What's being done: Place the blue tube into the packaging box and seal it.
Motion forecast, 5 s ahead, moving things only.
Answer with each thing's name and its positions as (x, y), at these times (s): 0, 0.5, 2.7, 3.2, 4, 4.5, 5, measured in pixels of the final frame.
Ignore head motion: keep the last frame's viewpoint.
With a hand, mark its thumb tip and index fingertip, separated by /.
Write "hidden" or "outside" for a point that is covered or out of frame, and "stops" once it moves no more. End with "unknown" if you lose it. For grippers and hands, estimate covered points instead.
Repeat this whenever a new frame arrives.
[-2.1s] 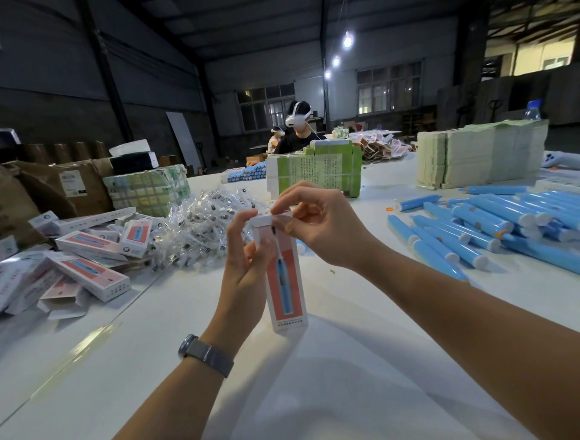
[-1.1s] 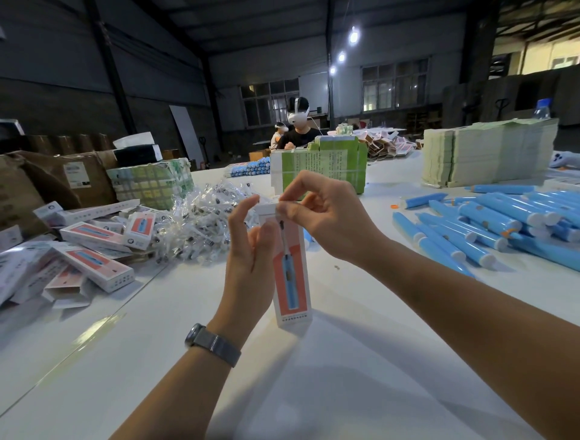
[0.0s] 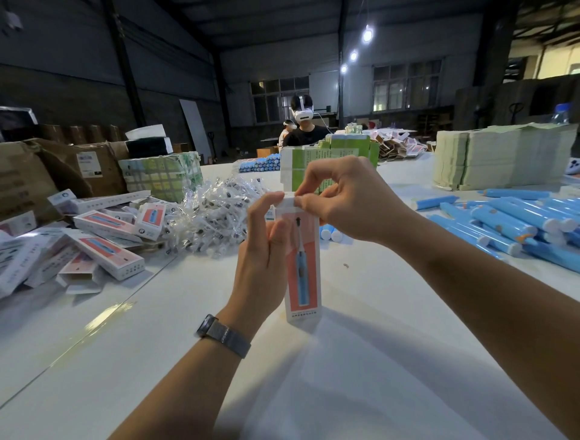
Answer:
white and pink toothbrush box: (301, 261) (299, 263) outside outside hidden hidden hidden
white and pink toothbrush box: (106, 254) (106, 254) hidden hidden (96, 248) (153, 264) (257, 204)
right hand: (295, 195)/(300, 200) (295, 205)/(302, 204) outside (367, 231)/(363, 235) (221, 236)/(210, 233) (226, 234)/(215, 232) (271, 194)/(276, 181)

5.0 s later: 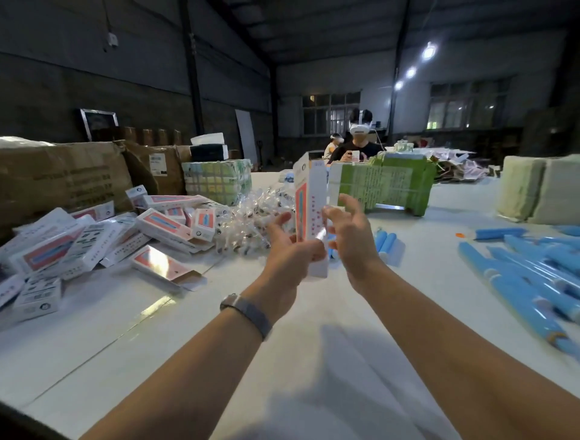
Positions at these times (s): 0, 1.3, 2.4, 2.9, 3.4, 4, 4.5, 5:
white and pink toothbrush box: (310, 216) (331, 267) (335, 277) (349, 276) (355, 277) (342, 274) (264, 231) (282, 237)
blue tube toothbrush handle: (524, 310) (539, 289) (414, 200) (431, 168) (423, 165) hidden hidden hidden
left hand: (322, 252)/(298, 215) (328, 242)/(343, 243) (321, 242)/(353, 261) (347, 250)/(369, 264) (360, 257)/(369, 263) (330, 241)/(364, 253) (285, 232)/(257, 228) (294, 237)/(287, 232)
right hand: (325, 208)/(331, 196) (494, 282)/(494, 265) (401, 194)/(403, 197) (396, 170)/(401, 165) (373, 195)/(446, 93) (361, 207)/(359, 207) (309, 254)/(305, 243) (310, 243)/(313, 217)

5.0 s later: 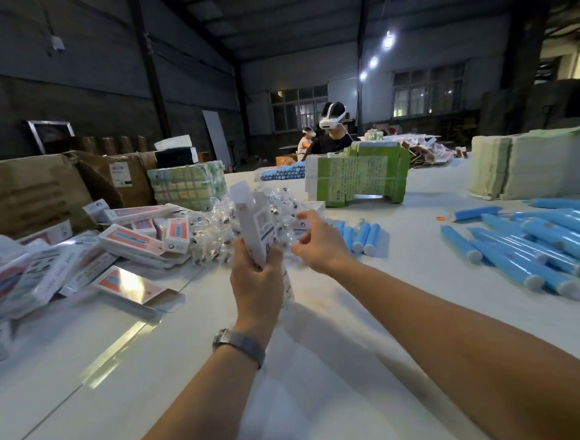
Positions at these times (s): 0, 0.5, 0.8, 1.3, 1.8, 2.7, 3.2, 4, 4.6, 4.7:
white and pink toothbrush box: (263, 243) (295, 245) (301, 244) (304, 246) (301, 244) (321, 263) (321, 273) (325, 276) stops
brush head in clear wrapper: (297, 227) (363, 150) (318, 198) hidden hidden hidden hidden hidden hidden hidden
left hand: (276, 241)/(268, 237) (313, 254)/(292, 249) (323, 261)/(302, 258) (323, 255)/(305, 239) (320, 254)/(306, 239) (335, 262)/(324, 246) (328, 259)/(293, 212) (309, 239)/(310, 210) (306, 239)/(306, 214) (305, 240)/(303, 215)
right hand: (294, 244)/(294, 216) (349, 174)/(378, 111) (311, 219)/(310, 182) (312, 218)/(317, 202) (305, 219)/(303, 221) (317, 207)/(333, 236) (320, 233)/(320, 192) (324, 233)/(324, 201) (321, 236)/(324, 220) (322, 239)/(327, 215)

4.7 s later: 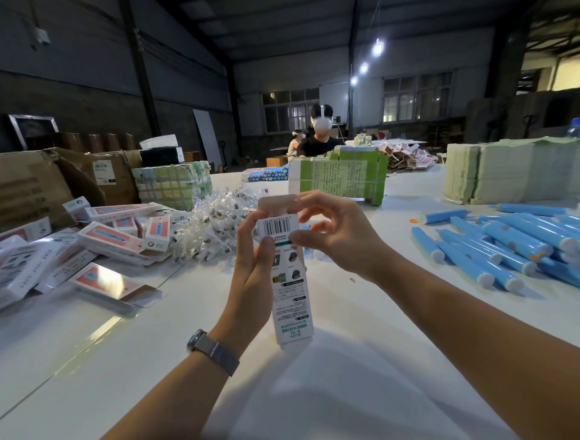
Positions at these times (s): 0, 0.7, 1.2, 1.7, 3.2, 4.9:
left hand: (271, 237)/(270, 214) (273, 234)/(266, 207) (267, 233)/(269, 223) (264, 224)/(267, 225) (274, 231)/(275, 208) (267, 240)/(269, 217)
right hand: (287, 236)/(291, 214) (290, 234)/(280, 214) (289, 218)/(283, 221) (286, 223)/(284, 220) (280, 211)/(285, 220) (279, 220)/(281, 216)

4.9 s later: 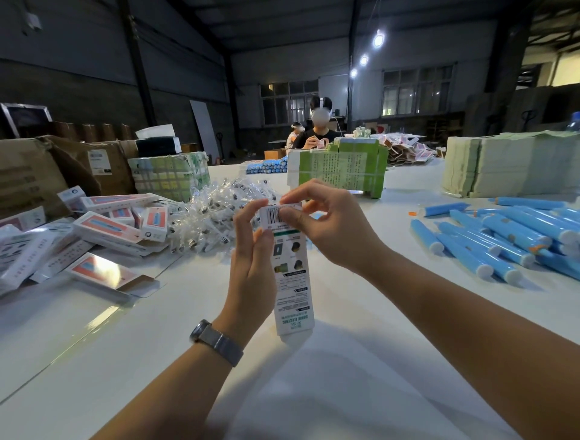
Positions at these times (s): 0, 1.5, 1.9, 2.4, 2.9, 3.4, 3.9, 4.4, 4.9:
white and pink toothbrush box: (290, 270) outside hidden hidden hidden hidden hidden hidden hidden
white and pink toothbrush box: (106, 273) (106, 273) (106, 273) (88, 271) (161, 292) (315, 272) (336, 270) (326, 268) (334, 269)
blue tube toothbrush handle: (465, 255) (465, 255) (465, 255) (465, 255) (465, 255) (465, 255) (448, 248) (371, 136) (370, 122)

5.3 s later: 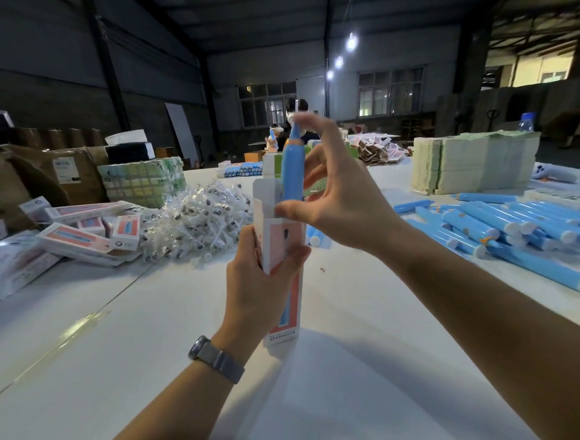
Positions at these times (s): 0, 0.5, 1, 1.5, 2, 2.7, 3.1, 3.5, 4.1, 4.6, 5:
white and pink toothbrush box: (281, 268) (253, 267) (133, 226) (143, 223) (190, 224) (315, 244) (310, 242) (294, 241) (299, 246) (292, 254) (284, 258)
brush head in clear wrapper: hidden hidden hidden hidden (265, 224) (350, 145) (318, 174) hidden hidden hidden hidden
left hand: (308, 248)/(278, 235) (290, 238)/(257, 238) (169, 226)/(131, 227) (186, 225)/(148, 224) (227, 226)/(196, 226) (333, 242)/(307, 235) (331, 246)/(302, 236) (323, 243)/(297, 234) (323, 254)/(303, 231) (298, 234)/(277, 198) (292, 233)/(282, 201)
right hand: (274, 208)/(295, 118) (273, 205)/(275, 211) (207, 243)/(206, 229) (203, 259)/(212, 265) (264, 231)/(261, 220) (376, 129)/(396, 117) (312, 173)/(309, 160) (301, 200)/(304, 191) (299, 209)/(306, 213) (298, 218)/(306, 176) (298, 217)/(302, 194)

